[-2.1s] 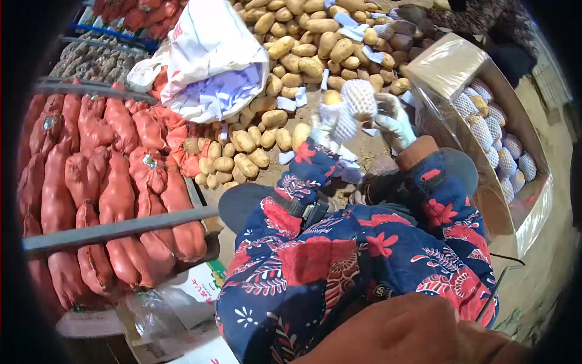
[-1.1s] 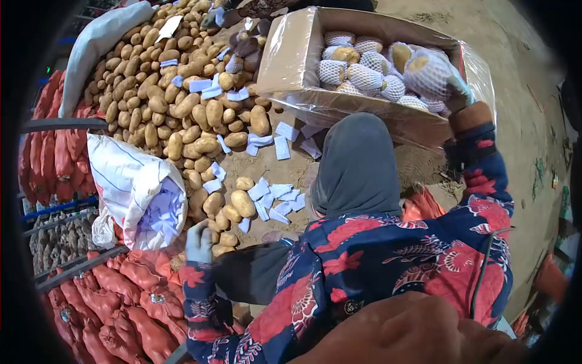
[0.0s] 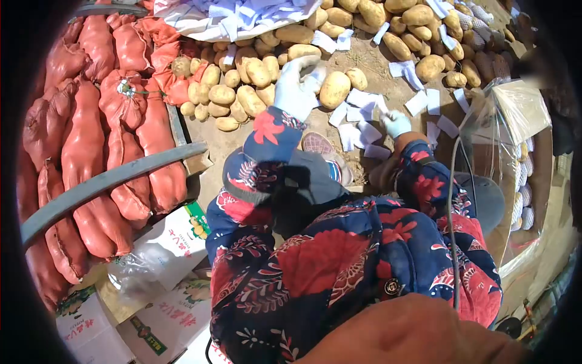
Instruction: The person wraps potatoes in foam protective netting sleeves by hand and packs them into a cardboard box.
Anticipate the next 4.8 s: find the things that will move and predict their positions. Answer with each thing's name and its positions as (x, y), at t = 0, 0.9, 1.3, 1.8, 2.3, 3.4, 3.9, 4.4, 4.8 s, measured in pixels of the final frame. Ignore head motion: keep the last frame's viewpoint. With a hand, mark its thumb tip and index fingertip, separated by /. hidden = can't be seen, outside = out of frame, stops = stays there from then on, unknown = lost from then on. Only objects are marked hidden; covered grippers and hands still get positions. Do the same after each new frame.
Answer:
foam net sleeve: (375, 106) (344, 79) (343, 81) (349, 77) (374, 98) (423, 129) (530, 158) hidden hidden
yellow potato: (429, 67) (429, 67) (404, 46) (377, 78) (384, 82) (402, 117) (522, 144) hidden hidden
left hand: (323, 70)/(315, 56) (343, 78)/(333, 73) (343, 76)/(341, 64) (346, 77)/(349, 63) (373, 87)/(373, 75) (410, 93)/(418, 103) (406, 123)/(402, 124) (396, 121)/(397, 122) (388, 117)/(388, 118)
right hand: (379, 118)/(380, 116) (411, 39)/(417, 40) (408, 43)/(414, 44) (398, 75)/(384, 63) (380, 97)/(404, 75) (464, 154)/(450, 111) (532, 166)/(534, 155) (506, 121)/(506, 112) (422, 118)/(417, 102)

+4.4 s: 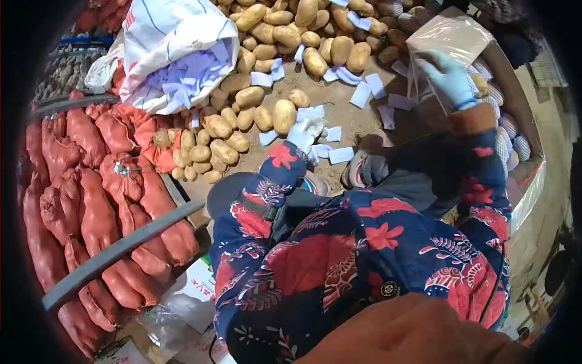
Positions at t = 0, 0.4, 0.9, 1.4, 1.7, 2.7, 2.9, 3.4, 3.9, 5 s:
foam net sleeve: (361, 95) (361, 95) (293, 113) (300, 113) (292, 110) (369, 112) (492, 96) hidden hidden hidden
yellow potato: (341, 50) (341, 50) (341, 50) (344, 46) (339, 72) (355, 107) (483, 88) hidden hidden hidden
foam net sleeve: hidden hidden hidden hidden hidden hidden hidden (311, 128) (310, 123) (346, 97)
left hand: (321, 123)/(326, 123) (312, 123)/(317, 123) (289, 113)/(292, 109) (295, 118)/(293, 106) (286, 116)/(282, 104) (340, 124)/(342, 125) (332, 126)/(335, 127) (327, 128)/(326, 126) (320, 118)/(316, 114) (331, 92)/(336, 87)
right hand: (418, 63)/(418, 55) (370, 106)/(361, 94) (307, 109)/(306, 108) (345, 57)/(337, 46) (336, 72)/(344, 60) (403, 113)/(377, 83) (506, 105)/(500, 80) (490, 72)/(491, 54) (358, 101)/(355, 90) (351, 91)/(353, 91)

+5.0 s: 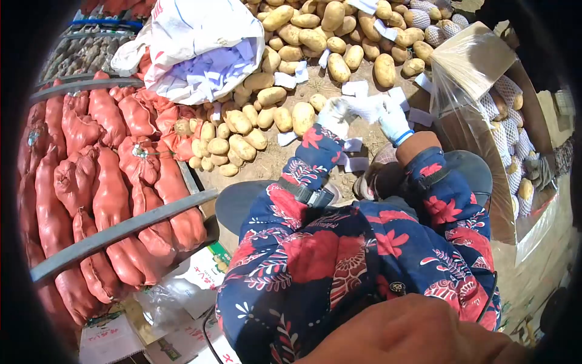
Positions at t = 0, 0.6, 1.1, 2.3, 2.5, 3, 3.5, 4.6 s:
foam net sleeve: (364, 107) (336, 172) (370, 85) (513, 165) hidden hidden hidden hidden
yellow potato: (318, 102) (317, 99) (359, 101) (511, 164) hidden hidden hidden hidden
foam net sleeve: hidden hidden hidden hidden (334, 137) (332, 141) (365, 126) (227, 132)
left hand: (348, 101)/(354, 97) (330, 106)/(329, 97) (355, 91)/(355, 93) (342, 125)/(341, 125) (329, 129)/(326, 126) (335, 135)/(333, 133) (362, 132)/(362, 126) (206, 125)/(214, 112)
right hand: (370, 102)/(372, 102) (351, 169)/(343, 170) (361, 117)/(367, 88) (507, 173)/(504, 158) (498, 141)/(496, 128) (371, 128)/(367, 118) (374, 123)/(374, 111) (232, 124)/(227, 122)

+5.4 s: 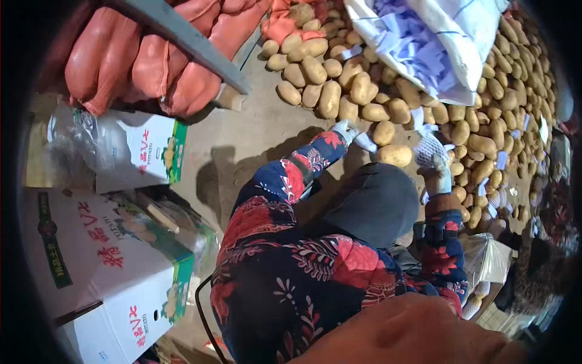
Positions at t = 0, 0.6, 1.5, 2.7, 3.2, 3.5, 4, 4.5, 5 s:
foam net sleeve: (429, 151) (405, 165) (404, 170) hidden hidden hidden hidden (420, 220) (420, 220)
yellow potato: (289, 93) (289, 88) (392, 166) hidden hidden hidden hidden (424, 224) (424, 224)
foam net sleeve: hidden hidden hidden (398, 166) (397, 161) (407, 163) (443, 167) (479, 173) (485, 217)
yellow potato: (384, 133) (384, 133) (384, 133) (384, 133) (384, 133) (387, 129) (436, 148) (480, 195) (491, 218)
left hand: (357, 128)/(354, 124) (306, 87)/(290, 84) (386, 146)/(388, 146) (398, 156)/(398, 150) (392, 133)/(381, 115) (392, 137)/(380, 118) (430, 168)/(429, 160) (490, 157)/(490, 162) (505, 219)/(503, 212)
right hand: (434, 154)/(428, 143) (413, 162)/(405, 157) (418, 161)/(402, 151) (396, 162)/(397, 162) (396, 155)/(392, 150) (418, 164)/(412, 158) (456, 157)/(453, 144) (493, 211)/(492, 191) (502, 250)/(499, 235)

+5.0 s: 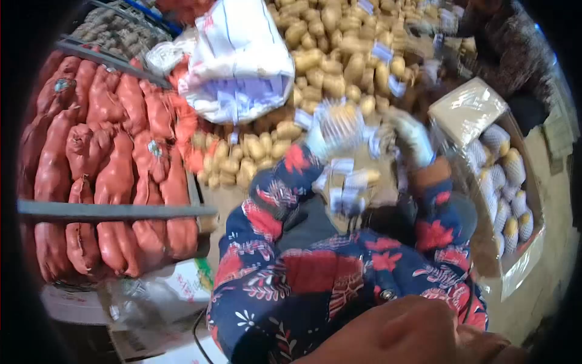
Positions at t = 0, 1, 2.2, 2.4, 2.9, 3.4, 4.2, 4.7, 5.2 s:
foam net sleeve: (358, 179) (354, 129) (505, 159) (499, 161) hidden hidden hidden hidden hidden
yellow potato: (364, 177) (356, 134) (506, 158) (502, 158) hidden hidden hidden hidden hidden
foam net sleeve: (341, 127) (317, 119) (365, 149) (377, 148) (496, 145) (479, 145) (479, 145) hidden hidden
yellow potato: (341, 122) (318, 122) (367, 147) (378, 148) (496, 143) (479, 145) (479, 145) hidden hidden
foam net sleeve: hidden hidden (374, 142) (374, 142) (374, 142) (374, 142) (307, 136) (315, 138) (326, 146)
knobby yellow potato: (413, 121) (413, 121) (413, 121) (413, 121) (413, 121) (413, 121) (413, 121) (413, 121) (415, 132)
left hand: (335, 110)/(350, 100) (308, 113)/(317, 105) (364, 145)/(372, 134) (381, 144)/(388, 132) (375, 139)/(378, 134) (309, 121)/(313, 120) (304, 120)/(305, 117) (302, 111)/(318, 118) (324, 125)/(325, 120)
right hand: (396, 117)/(384, 111) (361, 139)/(364, 128) (502, 174)/(509, 150) (496, 160)/(502, 142) (488, 156)/(508, 133) (393, 127)/(396, 118) (319, 136)/(317, 133) (416, 116)/(418, 109) (416, 127)/(419, 123)

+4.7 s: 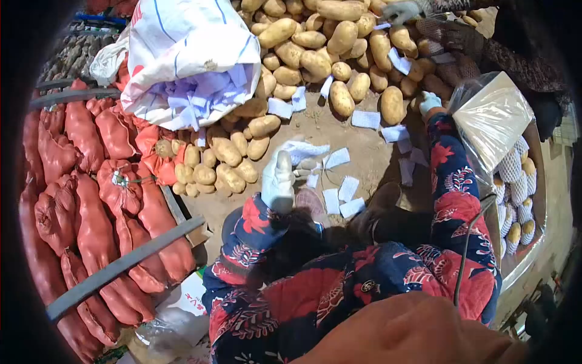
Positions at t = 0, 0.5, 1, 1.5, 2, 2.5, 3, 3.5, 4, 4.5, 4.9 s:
foam net sleeve: (302, 151) (317, 160) (309, 170) (315, 160) (268, 166) hidden hidden hidden hidden hidden hidden
knobby yellow potato: (419, 103) (417, 114) (414, 109) (410, 102) (250, 218) (238, 319) outside hidden hidden hidden hidden
foam net sleeve: hidden hidden hidden hidden hidden hidden hidden (333, 162) (333, 162) (323, 152) (307, 153)
left hand: (285, 150)/(307, 146) (319, 166)/(319, 150) (319, 164)/(320, 152) (322, 166)/(320, 148) (252, 253)/(226, 214) (304, 332)/(298, 326) (336, 341)/(337, 338) (265, 333)/(263, 333) (287, 182)/(289, 173) (282, 160)/(277, 147) (300, 163)/(299, 152)
right hand: (421, 100)/(422, 89) (418, 108)/(421, 102) (396, 84)/(412, 84) (427, 105)/(413, 90) (278, 270)/(241, 207) (315, 166)/(305, 152) (334, 140)/(330, 137) (357, 140)/(356, 136) (351, 173)/(349, 167) (324, 151)/(325, 147) (347, 107)/(346, 97)

